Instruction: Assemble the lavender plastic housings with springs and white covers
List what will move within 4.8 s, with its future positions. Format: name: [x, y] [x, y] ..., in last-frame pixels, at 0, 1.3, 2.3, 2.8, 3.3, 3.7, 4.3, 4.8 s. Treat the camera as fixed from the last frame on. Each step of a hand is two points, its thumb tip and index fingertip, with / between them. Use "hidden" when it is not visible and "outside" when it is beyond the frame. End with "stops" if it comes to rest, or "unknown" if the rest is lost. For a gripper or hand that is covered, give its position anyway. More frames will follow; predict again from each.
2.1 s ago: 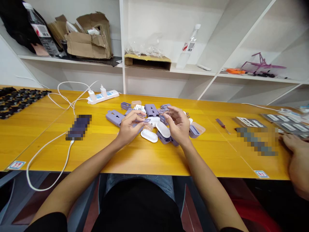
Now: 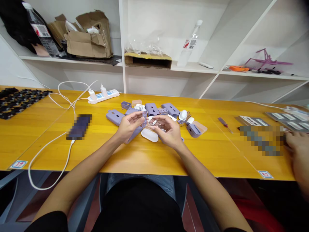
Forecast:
small lavender plastic insert: [145, 119] [144, 124] [147, 125] hidden hidden hidden hidden [136, 119]
left hand: [145, 119]/[145, 114] [148, 120]/[148, 115] [151, 127]/[152, 128] [147, 125]/[150, 127] [147, 124]/[149, 127] [147, 124]/[150, 126] [150, 126]/[152, 125] [136, 108]/[140, 109]
right hand: [150, 126]/[153, 119] [157, 124]/[154, 120] [156, 127]/[152, 123] [155, 129]/[150, 125] [157, 129]/[151, 127] [154, 125]/[151, 126] stops

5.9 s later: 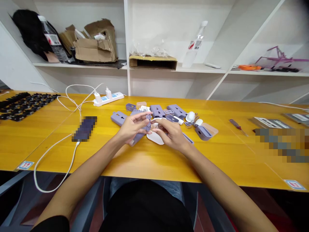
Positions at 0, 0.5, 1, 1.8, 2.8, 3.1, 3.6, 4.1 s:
small lavender plastic insert: [148, 122] [149, 125] [148, 129] [148, 130] [149, 128] [151, 127] [154, 125] [146, 124]
left hand: [151, 121]/[152, 113] [154, 122]/[152, 117] [156, 126]/[152, 121] [156, 128]/[152, 125] [156, 126]/[154, 122] [155, 124]/[155, 118] [157, 126]/[157, 124] [151, 120]/[153, 114]
right hand: [154, 130]/[152, 124] [153, 131]/[153, 124] [153, 132]/[152, 124] [156, 133]/[153, 127] [158, 132]/[156, 127] [157, 132]/[156, 129] [156, 131]/[153, 123] [156, 130]/[155, 125]

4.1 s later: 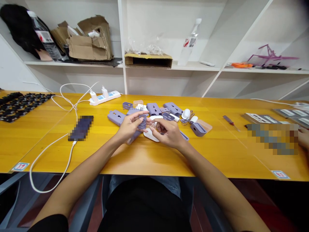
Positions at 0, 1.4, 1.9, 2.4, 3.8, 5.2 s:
small lavender plastic insert: [142, 122] [149, 122] [152, 124] [150, 123] stops
left hand: [147, 118]/[149, 112] [151, 128]/[152, 117] [152, 127]/[151, 123] [147, 123]/[154, 116] [150, 127]/[152, 118] [152, 130]/[150, 118]

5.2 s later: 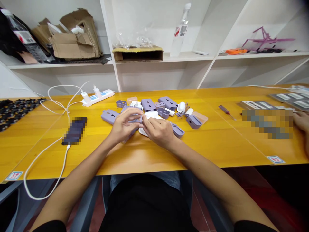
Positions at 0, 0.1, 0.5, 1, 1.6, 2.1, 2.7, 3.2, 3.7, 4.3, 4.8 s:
left hand: [144, 127]/[142, 115] [144, 127]/[142, 116] [144, 127]/[141, 118] [144, 126]/[141, 119] [145, 126]/[145, 113] [143, 127]/[145, 112] [140, 125]/[143, 111] [140, 124]/[143, 110] [140, 123]/[143, 111] [140, 122]/[148, 112] [141, 124]/[149, 112]

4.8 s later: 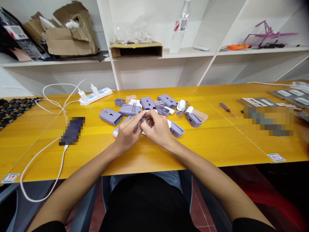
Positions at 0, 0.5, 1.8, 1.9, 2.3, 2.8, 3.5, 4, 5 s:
left hand: [140, 123]/[148, 111] [139, 122]/[147, 110] [140, 123]/[145, 110] [140, 123]/[143, 109] [139, 123]/[141, 109] [141, 122]/[142, 110] [142, 121]/[143, 111] stops

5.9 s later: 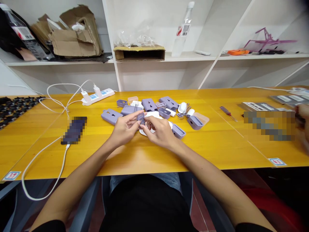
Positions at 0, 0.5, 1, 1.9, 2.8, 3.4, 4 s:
small lavender plastic insert: [141, 119] [142, 120] [142, 121] [143, 120] [145, 122] [145, 124] [146, 125]
left hand: [143, 122]/[145, 111] [142, 124]/[143, 111] [144, 123]/[144, 110] [145, 126]/[147, 112] [146, 128]/[151, 114] [143, 130]/[153, 117] [144, 133]/[154, 117]
right hand: [143, 126]/[144, 124] [143, 127]/[143, 124] [143, 126]/[144, 124] [144, 127]/[143, 123] [144, 127]/[148, 130] [144, 129]/[146, 130] [145, 127]/[151, 135]

